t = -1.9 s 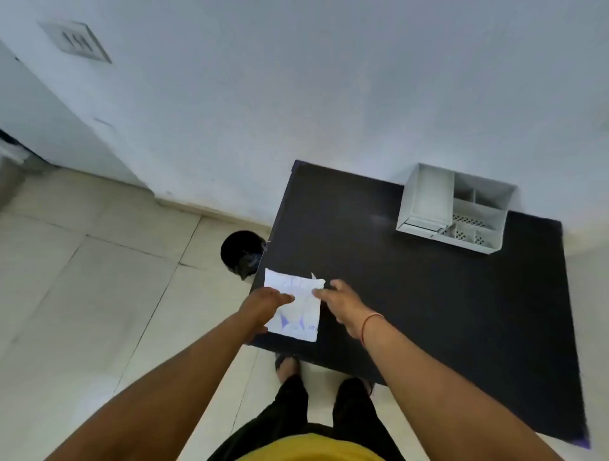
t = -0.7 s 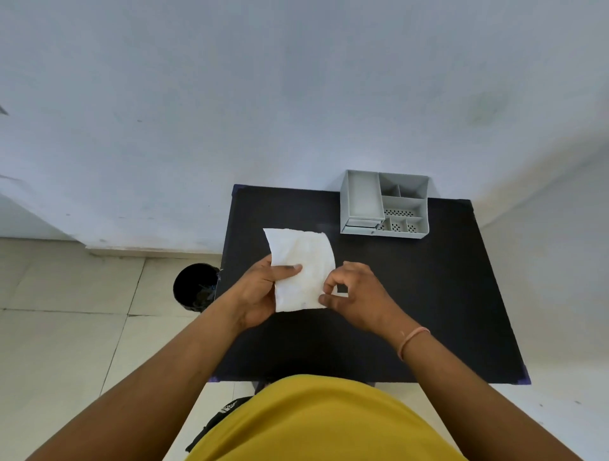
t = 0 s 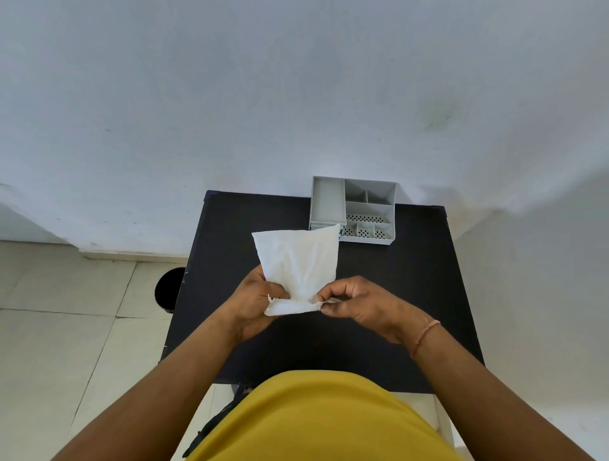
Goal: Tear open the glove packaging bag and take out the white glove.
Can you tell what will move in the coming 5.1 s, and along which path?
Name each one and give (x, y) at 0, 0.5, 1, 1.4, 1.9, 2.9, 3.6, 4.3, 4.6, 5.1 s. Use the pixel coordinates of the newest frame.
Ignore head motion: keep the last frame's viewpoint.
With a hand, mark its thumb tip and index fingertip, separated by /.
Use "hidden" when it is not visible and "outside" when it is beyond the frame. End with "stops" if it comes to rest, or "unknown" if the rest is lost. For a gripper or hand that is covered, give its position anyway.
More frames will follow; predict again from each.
white glove packaging bag with blue print: (299, 269) (306, 266) (285, 266) (304, 308) (297, 304) (300, 298) (260, 316) (218, 317) (225, 314) (219, 310)
white translucent gloves: hidden hidden hidden hidden hidden hidden hidden (301, 296) (312, 277) (329, 294)
left hand: (290, 301)/(299, 263) (308, 286)/(308, 265) (267, 261)/(279, 264) (286, 285)/(281, 275) (285, 270)/(289, 272) (276, 283)/(283, 288) (235, 314)/(250, 297) (198, 318)/(200, 309) (207, 306)/(195, 280) (304, 270)/(319, 280)
right hand: (324, 309)/(314, 305) (326, 299)/(323, 298) (302, 293)/(302, 287) (285, 282)/(294, 287) (295, 288)/(303, 298) (293, 320)/(305, 294) (283, 315)/(273, 310) (319, 283)/(313, 284) (338, 272)/(340, 260) (347, 297)/(345, 286)

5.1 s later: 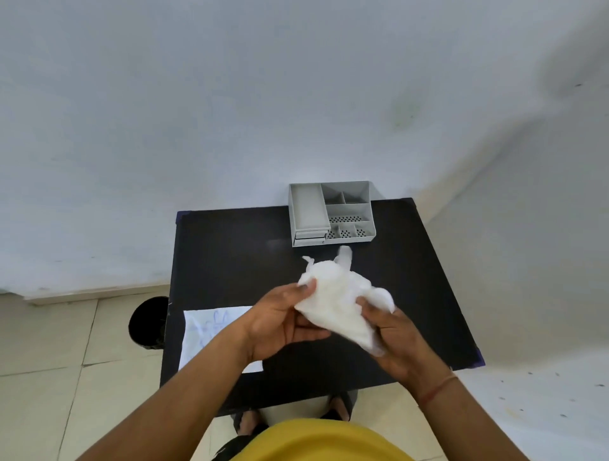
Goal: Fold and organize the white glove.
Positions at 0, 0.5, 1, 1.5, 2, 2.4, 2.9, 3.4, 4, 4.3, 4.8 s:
white translucent gloves: (341, 302) (364, 288) (395, 286) (401, 296) (373, 256) (367, 253) (360, 259) (358, 253) (360, 260) (364, 263) (361, 277)
left hand: (315, 282)/(328, 290) (354, 303)/(339, 273) (396, 304)/(372, 274) (390, 298)/(373, 266) (364, 275)/(345, 255) (356, 268)/(343, 246) (356, 275)/(343, 243) (347, 273)/(335, 243) (355, 279)/(340, 247) (355, 287)/(345, 253) (347, 296)/(339, 249)
right hand: (359, 301)/(352, 291) (429, 264)/(387, 263) (415, 281)/(396, 272) (409, 295)/(386, 282) (402, 279)/(412, 226) (383, 263)/(382, 263) (364, 246)/(374, 201) (397, 249)/(383, 235) (386, 240)/(404, 213) (412, 240)/(373, 257) (403, 238)/(366, 248)

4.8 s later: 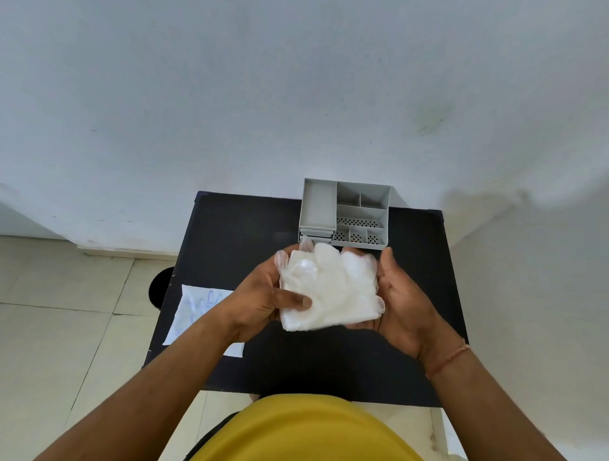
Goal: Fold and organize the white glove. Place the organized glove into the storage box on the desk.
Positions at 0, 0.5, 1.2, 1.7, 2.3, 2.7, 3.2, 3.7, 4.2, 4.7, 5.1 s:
white translucent gloves: (329, 288) (317, 283) (308, 272) (333, 282) (337, 271) (334, 273) (361, 261) (355, 250) (332, 259) (316, 255) (315, 247)
left hand: (309, 304)/(313, 254) (295, 296)/(309, 256) (306, 248)/(319, 223) (318, 278)/(328, 272) (320, 238)/(329, 253) (322, 277)/(331, 258) (307, 233)/(309, 233) (307, 258)/(308, 258) (302, 256)/(309, 270) (304, 255)/(306, 252) (303, 249)/(298, 234)
right hand: (382, 254)/(344, 258) (330, 278)/(324, 265) (317, 272)/(308, 260) (351, 253)/(328, 260) (358, 253)/(337, 258) (336, 272)/(338, 261) (370, 270)/(364, 258) (361, 257)/(357, 243) (335, 263)/(336, 252) (328, 258)/(325, 250) (329, 249)/(324, 246)

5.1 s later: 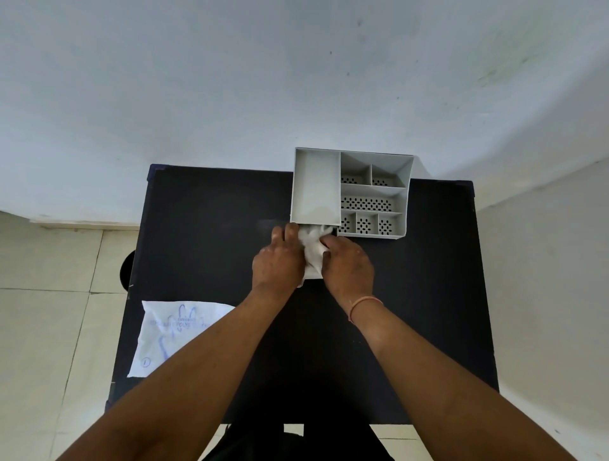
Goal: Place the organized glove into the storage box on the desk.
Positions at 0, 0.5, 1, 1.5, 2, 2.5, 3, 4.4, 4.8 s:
left hand: (297, 252)/(290, 231) (299, 263)/(292, 244) (309, 263)/(303, 234) (294, 246)/(298, 230) (295, 273)/(306, 245) (302, 276)/(307, 240) (297, 267)/(307, 249) (302, 284)/(308, 273) (305, 282)/(304, 278)
right hand: (332, 254)/(325, 247) (333, 265)/(336, 249) (325, 259)/(336, 234) (333, 252)/(340, 232) (316, 278)/(313, 250) (309, 267)/(309, 234) (332, 261)/(328, 254) (326, 262)/(322, 238) (314, 275)/(308, 231)

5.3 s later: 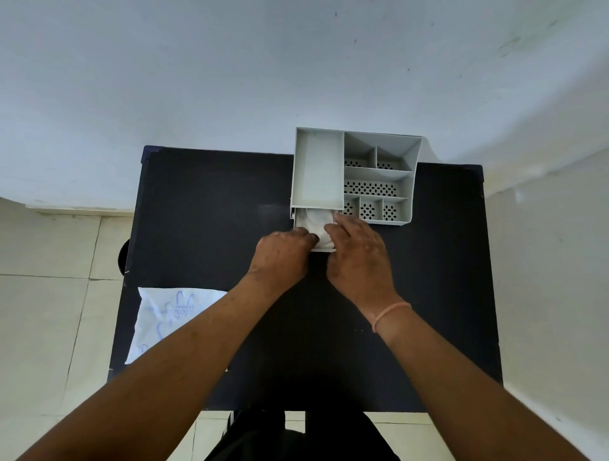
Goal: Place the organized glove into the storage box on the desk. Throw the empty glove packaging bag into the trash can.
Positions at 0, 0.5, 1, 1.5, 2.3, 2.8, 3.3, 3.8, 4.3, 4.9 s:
white glove packaging bag with blue print: (177, 319) (177, 319) (177, 319) (177, 319) (177, 319) (151, 350) (133, 387) outside outside outside
small grey storage box drawer: (316, 231) (316, 228) (316, 227) (315, 222) (315, 215) stops
left hand: (303, 250)/(311, 239) (298, 243)/(296, 231) (302, 243)/(298, 241) (305, 232)/(304, 226) (271, 233)/(273, 224) (175, 331)/(160, 315) (163, 379)/(137, 350) (184, 406)/(151, 368) outside outside
right hand: (337, 255)/(330, 227) (339, 251)/(334, 222) (334, 255)/(328, 215) (336, 244)/(323, 214) (329, 228)/(320, 227) (196, 308)/(207, 285) (201, 339)/(207, 325) (164, 386)/(161, 397) (11, 422)/(0, 416) outside

